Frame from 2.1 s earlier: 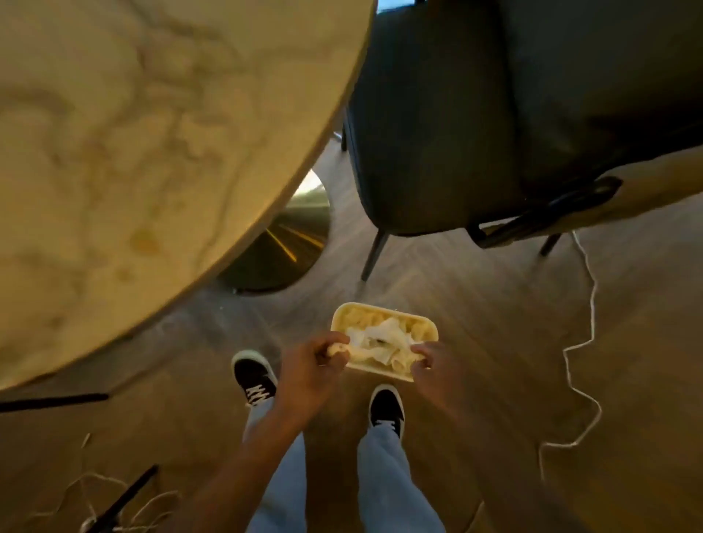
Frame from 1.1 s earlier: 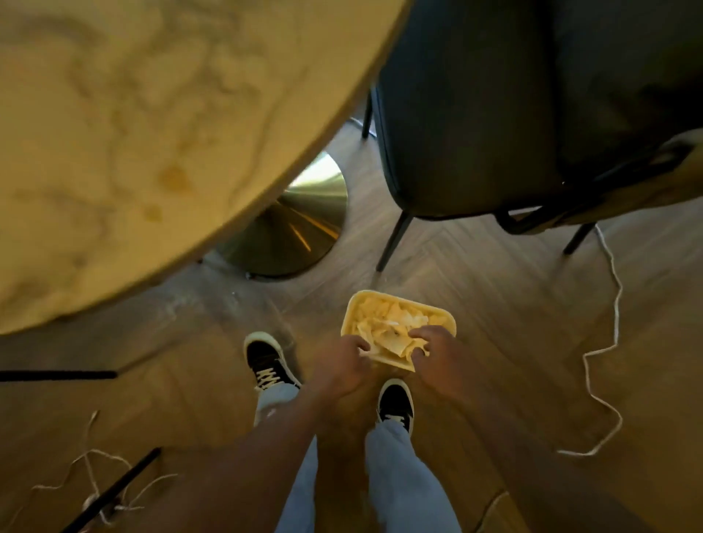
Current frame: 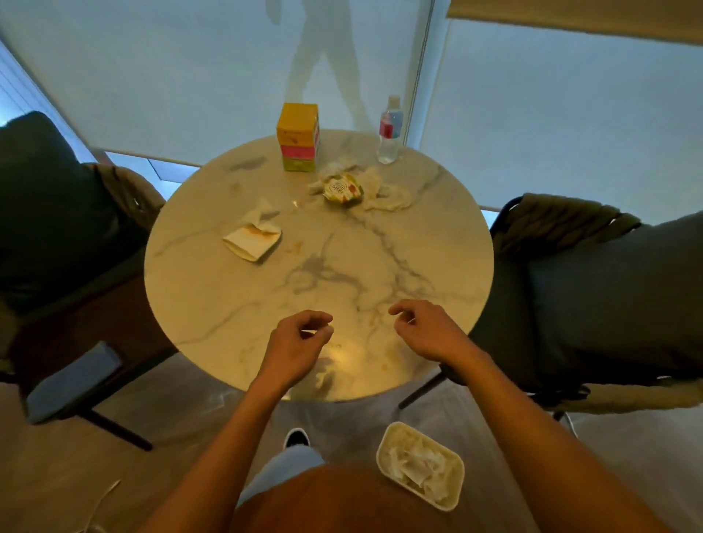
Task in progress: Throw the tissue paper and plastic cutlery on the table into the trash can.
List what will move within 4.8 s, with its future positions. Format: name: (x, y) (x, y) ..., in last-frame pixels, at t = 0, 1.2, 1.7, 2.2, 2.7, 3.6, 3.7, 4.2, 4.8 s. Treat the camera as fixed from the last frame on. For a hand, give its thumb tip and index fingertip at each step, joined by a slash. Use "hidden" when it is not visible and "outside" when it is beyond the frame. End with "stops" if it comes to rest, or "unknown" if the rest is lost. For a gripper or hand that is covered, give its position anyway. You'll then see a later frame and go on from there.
small crumpled white tissue: (383, 204) (358, 198) (263, 213) (220, 238) (281, 247) (463, 435) (456, 443) (411, 455) (408, 455)
thin white tissue: (259, 212) (259, 212) (259, 212) (250, 220) (343, 246) (475, 457) (469, 464) (444, 481) (448, 482)
left hand: (330, 325)/(333, 317) (300, 238)/(302, 229) (265, 236)/(265, 227) (225, 253)/(220, 254) (286, 260)/(285, 244) (450, 448)/(456, 448) (446, 457)/(453, 456) (412, 477)/(409, 452) (412, 479)/(410, 470)
right hand: (399, 318)/(388, 309) (376, 212)/(376, 214) (283, 221)/(267, 219) (250, 215)/(257, 214) (345, 243)/(351, 235) (493, 471)/(483, 458) (480, 483)/(472, 465) (445, 503)/(446, 483) (460, 492)/(450, 481)

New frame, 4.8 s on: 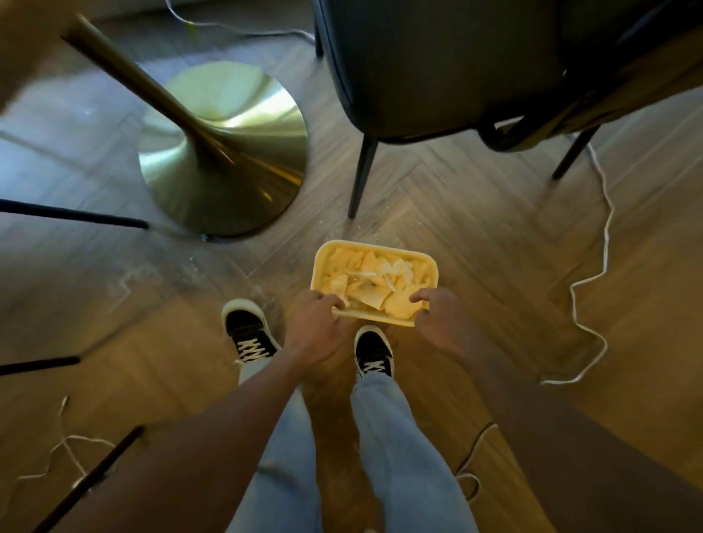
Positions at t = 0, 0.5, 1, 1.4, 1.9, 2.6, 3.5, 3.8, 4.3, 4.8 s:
twisted white tissue: outside outside outside outside outside outside outside outside outside (217, 204)
left hand: (346, 317)/(344, 304) (296, 408)/(304, 372) unknown
right hand: (421, 312)/(408, 298) (362, 319)/(324, 306) unknown

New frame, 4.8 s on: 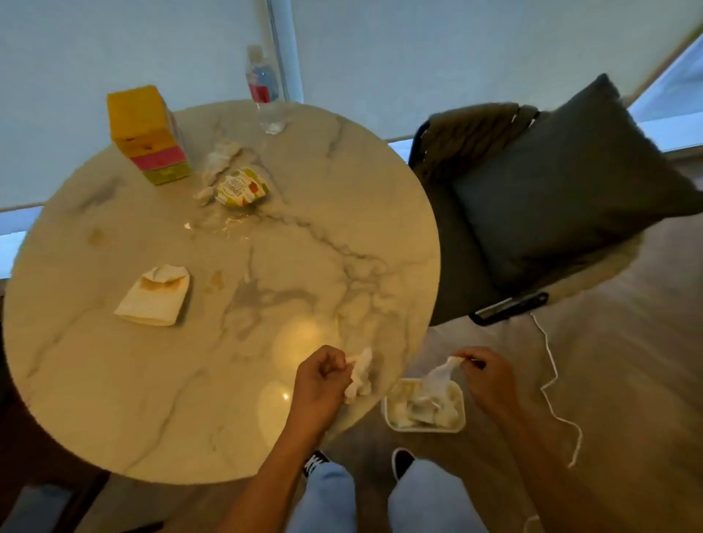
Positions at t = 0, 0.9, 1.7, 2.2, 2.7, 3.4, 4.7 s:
wide crumpled white tissue: (359, 374) (423, 404) (422, 409) hidden hidden hidden hidden
twisted white tissue: (438, 378) (448, 406) (451, 403) hidden hidden hidden hidden
clear plastic wrapper: (223, 225) (223, 225) (223, 225) (223, 225) (223, 225) (223, 225) (209, 271)
clear plastic film: (267, 185) (267, 185) (267, 185) (267, 185) (267, 185) (267, 185) (226, 179)
left hand: (349, 373)/(345, 378) (436, 423)/(409, 399) (427, 433)/(423, 422) (436, 462)/(434, 447) (283, 433)/(283, 422) (221, 252)/(205, 237) (197, 280)/(200, 275)
right hand: (463, 364)/(454, 359) (460, 425)/(456, 406) (466, 428)/(456, 416) (451, 434)/(433, 417) (336, 330)/(322, 327) (253, 231)/(240, 230) (228, 174)/(224, 175)

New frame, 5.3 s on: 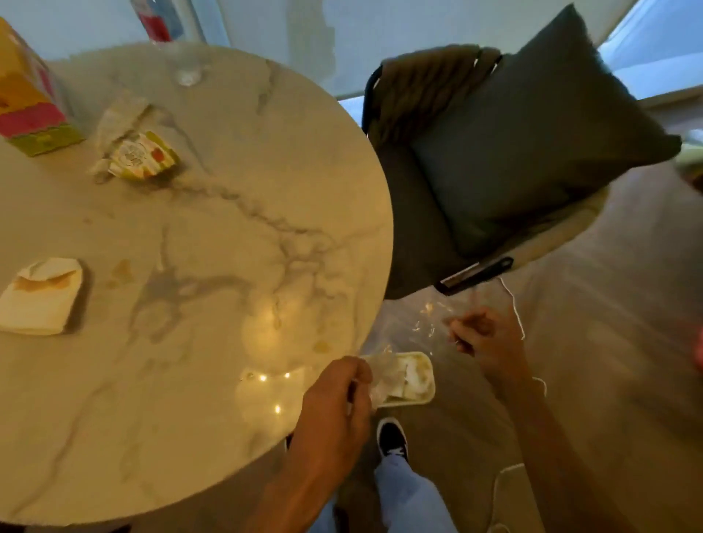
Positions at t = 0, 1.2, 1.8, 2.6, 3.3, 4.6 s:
clear plastic wrapper: (382, 371) (381, 387) (383, 382) hidden hidden hidden
clear plastic film: (432, 324) (391, 376) hidden hidden hidden hidden
printed yellow-green paper cup: (142, 156) (142, 156) (142, 156) (142, 156) (142, 156) (173, 147)
left hand: (365, 380)/(372, 384) (375, 380)/(372, 377) (377, 389)/(377, 387) (379, 436)/(390, 427) (91, 436)/(85, 424) (96, 183)/(98, 161)
right hand: (453, 325)/(456, 321) (396, 394)/(391, 377) (404, 388)/(398, 374) (415, 336)/(411, 314) (163, 257)/(167, 238) (190, 151)/(192, 151)

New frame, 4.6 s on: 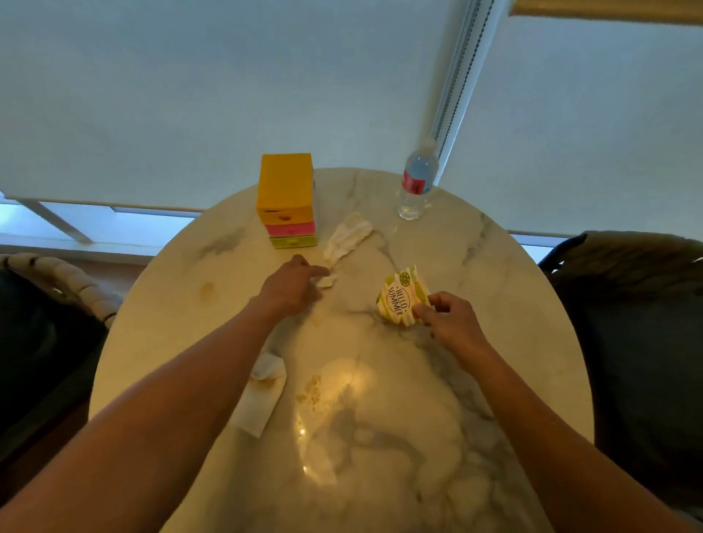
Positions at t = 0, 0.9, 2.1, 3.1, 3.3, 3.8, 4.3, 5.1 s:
printed yellow-green paper cup: (402, 298) (435, 491) outside outside outside stops
long crumpled white tissue: (344, 241) outside outside outside outside stops
left hand: (320, 294)/(326, 273) outside outside outside outside outside outside outside/(265, 522)
right hand: (415, 305)/(417, 307) (451, 516)/(464, 493) outside outside outside outside outside outside

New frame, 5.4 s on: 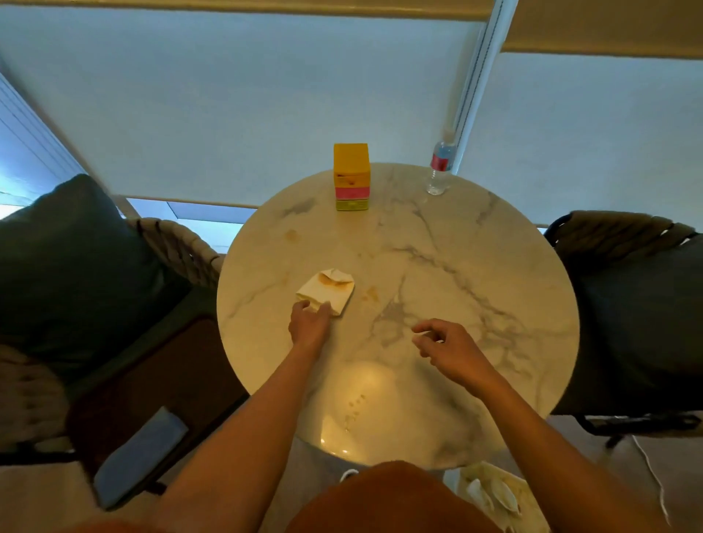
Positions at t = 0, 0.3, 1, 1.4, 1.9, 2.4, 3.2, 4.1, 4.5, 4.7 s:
stained white paper pouch: (327, 290) (329, 290) (446, 387) (568, 499) (596, 532) (525, 517) (496, 495) (498, 489) stops
left hand: (327, 303)/(309, 304) (329, 295)/(318, 303) (438, 396)/(432, 415) (559, 506)/(549, 517) outside (515, 483)/(519, 482) (479, 491)/(472, 477) (497, 502)/(459, 461) (486, 492)/(478, 469) (480, 501)/(478, 493)
right hand: (415, 336)/(411, 330) (415, 342)/(409, 336) (478, 390)/(486, 376) (586, 485)/(581, 466) (610, 523)/(609, 513) (534, 511)/(537, 508) (507, 500)/(510, 499) (525, 499)/(549, 506) (504, 508)/(511, 491) (496, 508)/(492, 495)

